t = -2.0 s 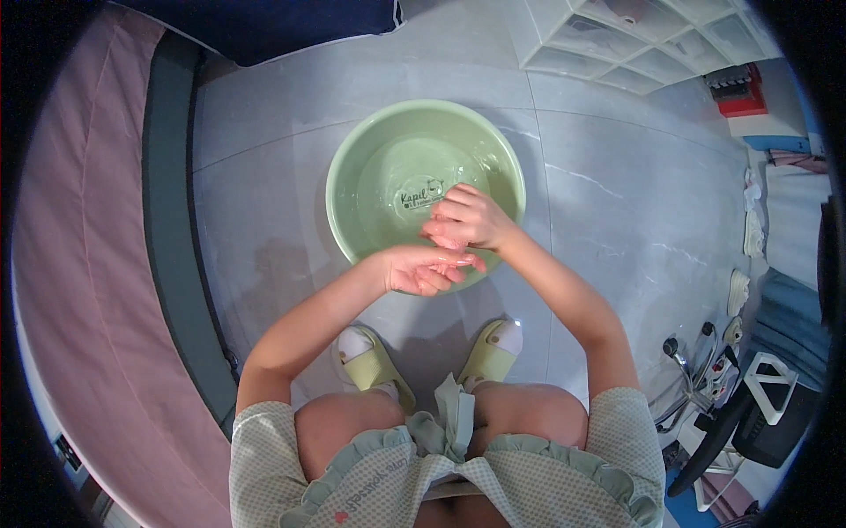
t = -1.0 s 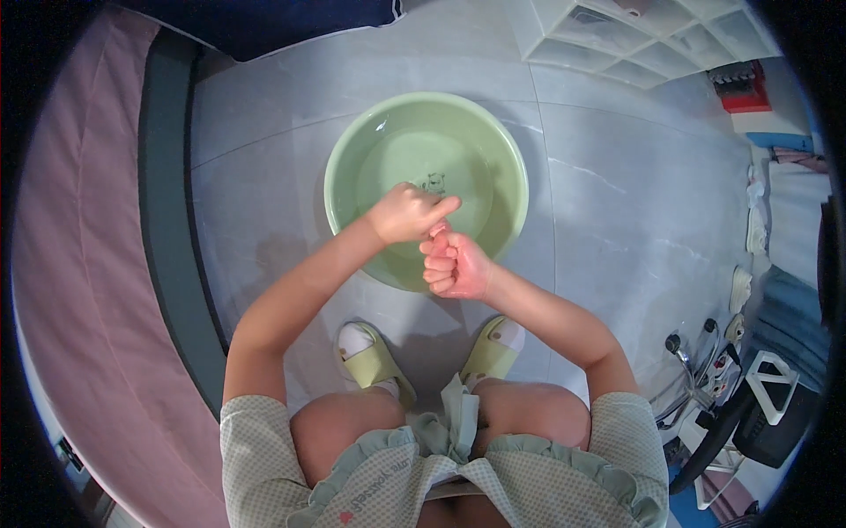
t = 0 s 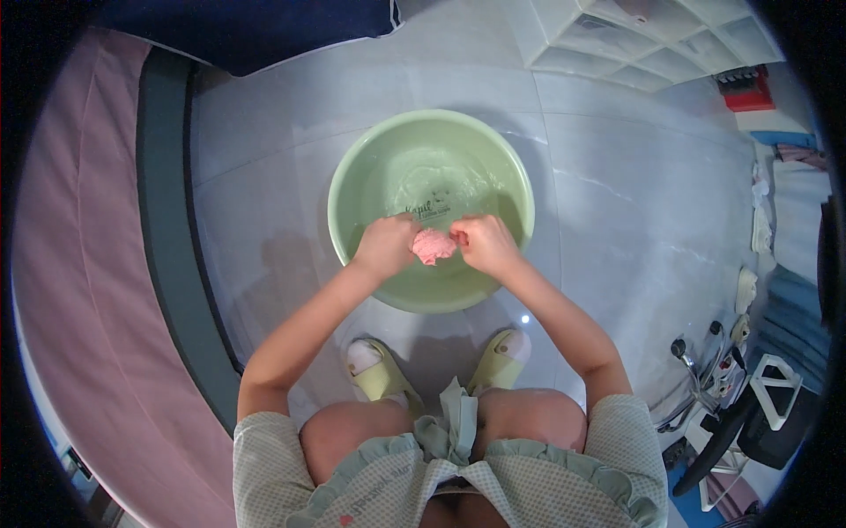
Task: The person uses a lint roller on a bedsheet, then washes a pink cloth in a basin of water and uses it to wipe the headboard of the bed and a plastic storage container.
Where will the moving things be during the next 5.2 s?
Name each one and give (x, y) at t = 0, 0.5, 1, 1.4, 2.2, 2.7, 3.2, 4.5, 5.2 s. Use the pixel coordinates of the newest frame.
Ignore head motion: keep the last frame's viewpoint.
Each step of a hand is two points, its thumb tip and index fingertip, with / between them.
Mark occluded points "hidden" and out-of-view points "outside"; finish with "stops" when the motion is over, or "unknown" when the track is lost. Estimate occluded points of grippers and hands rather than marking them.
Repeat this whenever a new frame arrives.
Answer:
pink cloth: (432, 246) (453, 247) (759, 364) hidden hidden hidden hidden hidden hidden
right hand: (462, 243)/(450, 225) (460, 249)/(449, 210) (771, 264)/(686, 244) unknown

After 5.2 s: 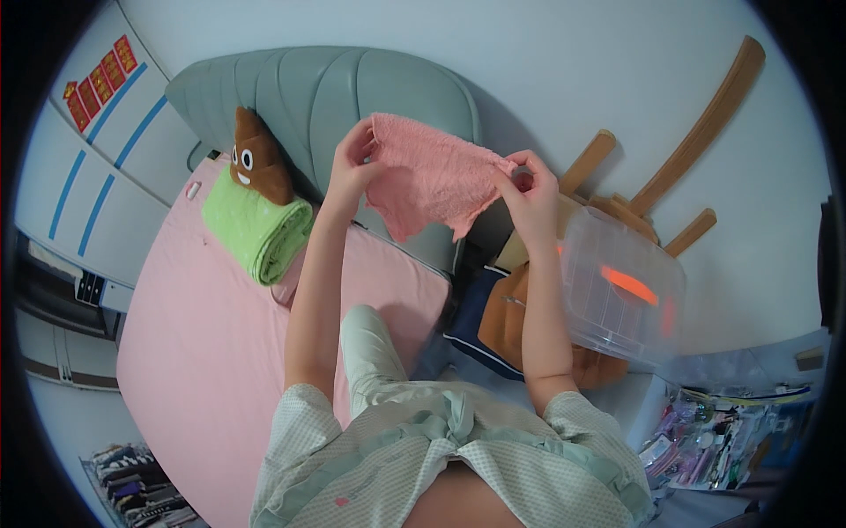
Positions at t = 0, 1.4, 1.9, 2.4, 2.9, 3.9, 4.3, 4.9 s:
pink cloth: (431, 178) (401, 91) (355, 76) (354, 74) (355, 75) (292, 71) (262, 72) (248, 74)
left hand: (381, 165)/(385, 117) (413, 98)/(397, 78) (372, 86)/(355, 68) (373, 89)/(357, 71) (371, 92)/(355, 76) (304, 77)/(288, 68) (269, 71)/(257, 66) (254, 74)/(242, 74)
right hand: (496, 170)/(504, 165) (414, 83)/(405, 62) (366, 72)/(359, 55) (362, 69)/(353, 53) (361, 71)/(352, 55) (295, 66)/(290, 56) (267, 65)/(263, 58) (246, 73)/(243, 70)

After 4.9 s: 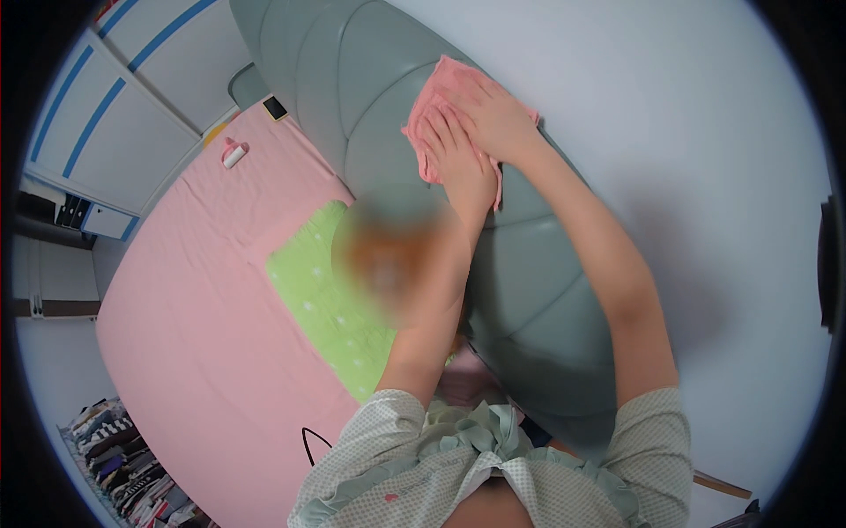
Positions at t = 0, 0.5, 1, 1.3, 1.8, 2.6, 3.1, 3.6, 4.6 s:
pink cloth: (463, 123) (511, 267) (561, 229) (556, 235) (489, 285) (581, 280) (501, 322) (622, 325) (617, 343)
left hand: (478, 139)/(447, 109) (542, 293)/(508, 261) (588, 254)/(582, 214) (561, 267)/(545, 233) (507, 310)/(487, 292) (578, 311)/(570, 281) (527, 333)/(500, 311) (614, 344)/(625, 314) (610, 353)/(620, 329)
right hand: (458, 115)/(448, 95) (503, 277)/(493, 249) (588, 224)/(585, 189) (556, 239)/(550, 206) (500, 299)/(483, 270) (581, 290)/(582, 262) (504, 334)/(497, 312) (627, 341)/(642, 318) (622, 353)/(640, 335)

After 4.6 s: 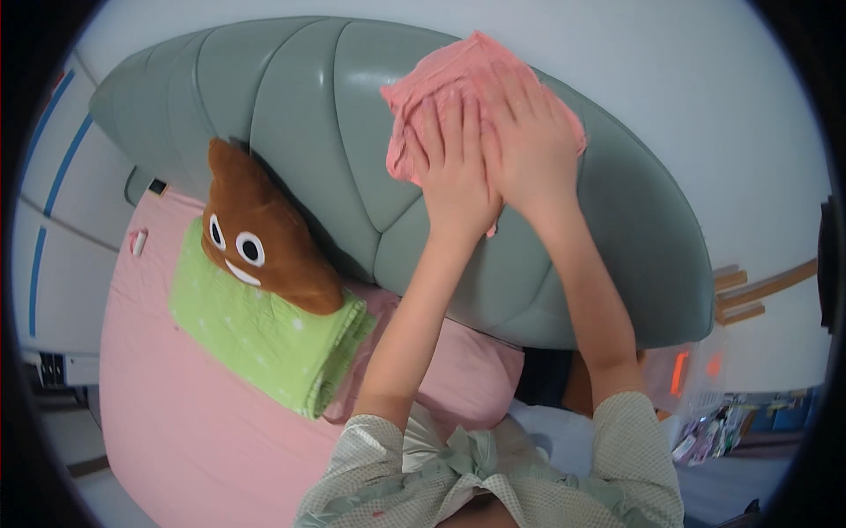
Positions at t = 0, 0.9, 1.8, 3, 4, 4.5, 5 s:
pink cloth: (476, 116) (402, 280) (541, 154) (472, 300) (539, 297) (494, 329) (607, 301)
left hand: (494, 147)/(467, 100) (435, 269)/(397, 266) (567, 182)/(541, 130) (521, 298)/(489, 281) (571, 300)/(543, 275) (521, 331)/(503, 313) unknown
right hand: (491, 118)/(484, 73) (405, 290)/(382, 273) (559, 164)/(552, 124) (476, 310)/(456, 291) (550, 315)/(543, 289) (502, 348)/(496, 328) (587, 333)/(614, 297)

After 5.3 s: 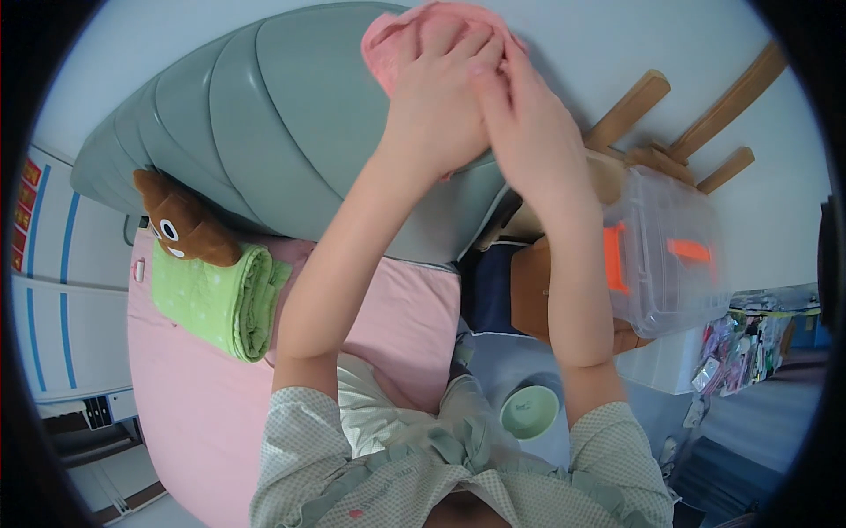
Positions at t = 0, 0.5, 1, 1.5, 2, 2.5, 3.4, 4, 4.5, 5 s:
pink cloth: (434, 50) (474, 93) (469, 201) (462, 209) (443, 248) (456, 257) (685, 363) (695, 332) (701, 350) (624, 407)
clear plastic lid with orange handle: (681, 251) (681, 251) (681, 251) (681, 251) (681, 251) (681, 251) (692, 259) (671, 251) (687, 260) (605, 309)
left hand: (501, 83)/(503, 40) (533, 164)/(529, 144) (467, 224)/(464, 214) (443, 240)/(460, 222) (429, 263)/(438, 247) (459, 275)/(465, 267) (629, 293)/(602, 230) (622, 289)/(601, 231) (625, 304)/(621, 240) (515, 371)/(491, 276)
right hand: (470, 76)/(500, 45) (546, 165)/(508, 121) (483, 224)/(471, 208) (464, 245)/(475, 219) (428, 257)/(445, 244) (458, 284)/(461, 271) (710, 351)/(713, 326) (713, 320)/(713, 297) (723, 345)/(730, 321) (652, 411)/(666, 386)

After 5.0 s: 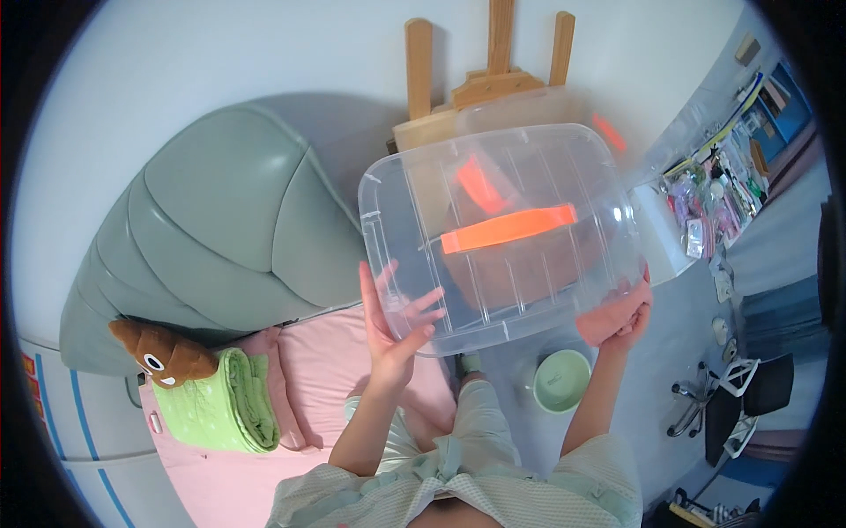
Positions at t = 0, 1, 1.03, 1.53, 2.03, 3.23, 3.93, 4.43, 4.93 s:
pink cloth: (612, 314) (489, 425) (493, 422) (376, 426) (356, 436) (362, 439) (365, 431) (347, 444) (356, 427)
clear plastic lid with orange handle: (506, 234) (400, 412) (403, 411) (393, 430) (396, 422) (407, 422) (402, 417) (410, 427) (400, 432)
left hand: (431, 331)/(365, 262) (335, 446)/(331, 424) (338, 445)/(333, 424) (335, 443)/(339, 425) (340, 437)/(345, 426) (346, 433)/(358, 428) (358, 436)/(353, 427) (362, 444)/(353, 434) (358, 451)/(349, 439)
right hand: (641, 299)/(642, 268) (486, 418)/(486, 391) (488, 416)/(487, 390) (376, 429)/(369, 419) (355, 438)/(344, 434) (362, 448)/(354, 445) (364, 433)/(354, 427) (347, 444)/(334, 441) (356, 424)/(348, 415)

